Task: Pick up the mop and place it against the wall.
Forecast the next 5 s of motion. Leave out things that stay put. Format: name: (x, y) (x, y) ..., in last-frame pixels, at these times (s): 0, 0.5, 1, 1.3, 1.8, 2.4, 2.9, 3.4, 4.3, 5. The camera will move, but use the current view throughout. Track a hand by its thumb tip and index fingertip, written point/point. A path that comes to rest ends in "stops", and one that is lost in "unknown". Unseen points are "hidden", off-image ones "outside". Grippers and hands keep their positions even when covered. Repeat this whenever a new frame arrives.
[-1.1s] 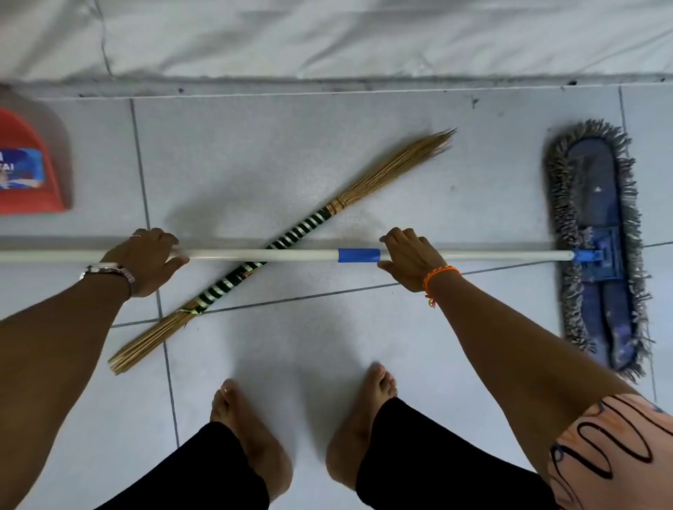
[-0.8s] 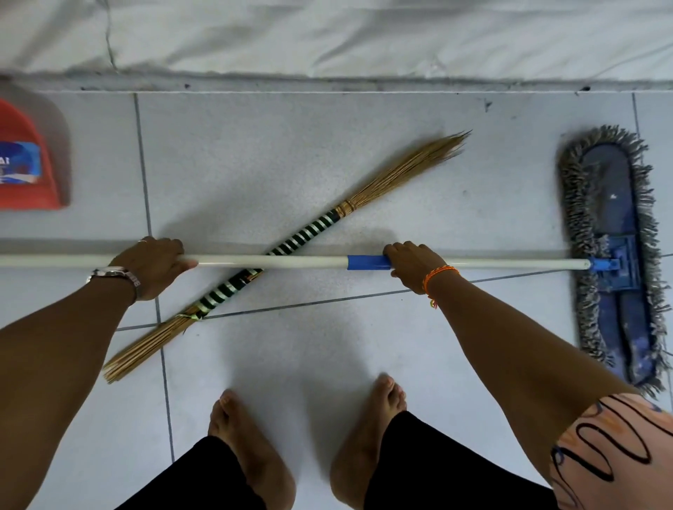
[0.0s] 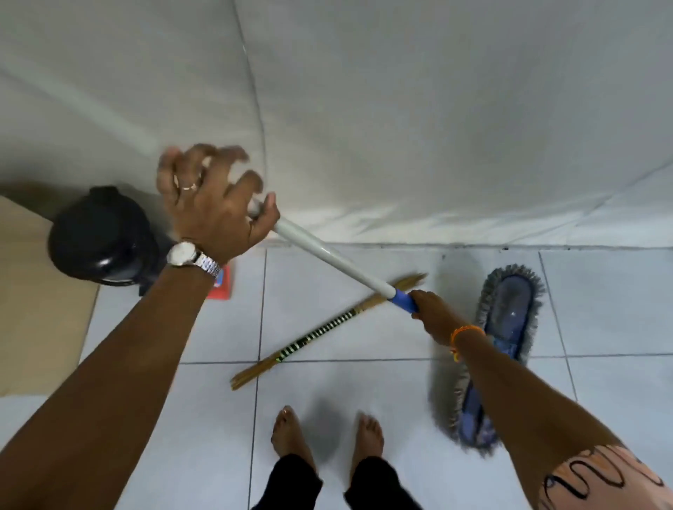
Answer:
blue flat mop with white handle: (403, 301) (352, 191) outside hidden outside outside outside outside outside outside
right hand: (420, 308)/(414, 304) (346, 234)/(348, 230) outside/(1, 252) outside outside outside outside outside outside outside

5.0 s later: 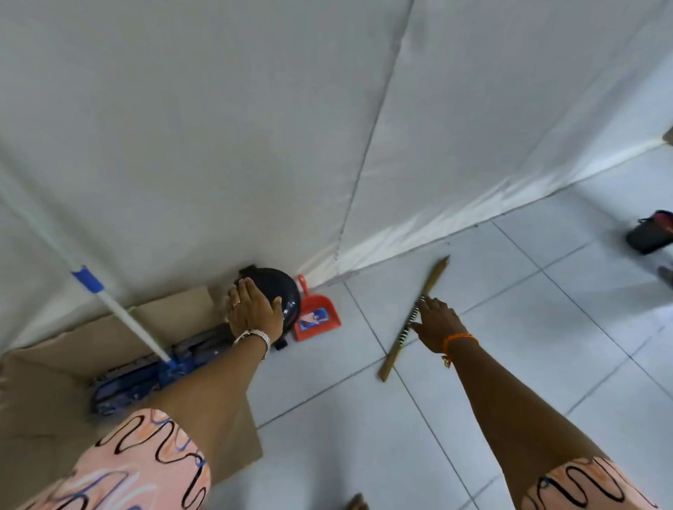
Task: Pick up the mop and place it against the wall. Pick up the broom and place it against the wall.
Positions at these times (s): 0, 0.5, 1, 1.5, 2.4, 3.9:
straw broom with striped grip: (411, 319) (411, 319) (411, 319) (411, 319) (412, 319) (408, 194)
left hand: (283, 301)/(251, 284) (405, 281)/(374, 267) (431, 284)/(406, 281) (418, 322)/(398, 320) (405, 336)/(399, 332) (465, 126)/(475, 122)
right hand: (415, 324)/(422, 303) (500, 293)/(496, 271) (518, 269)/(506, 255) (464, 286)/(452, 276) (425, 303)/(419, 302) (425, 245)/(418, 233)

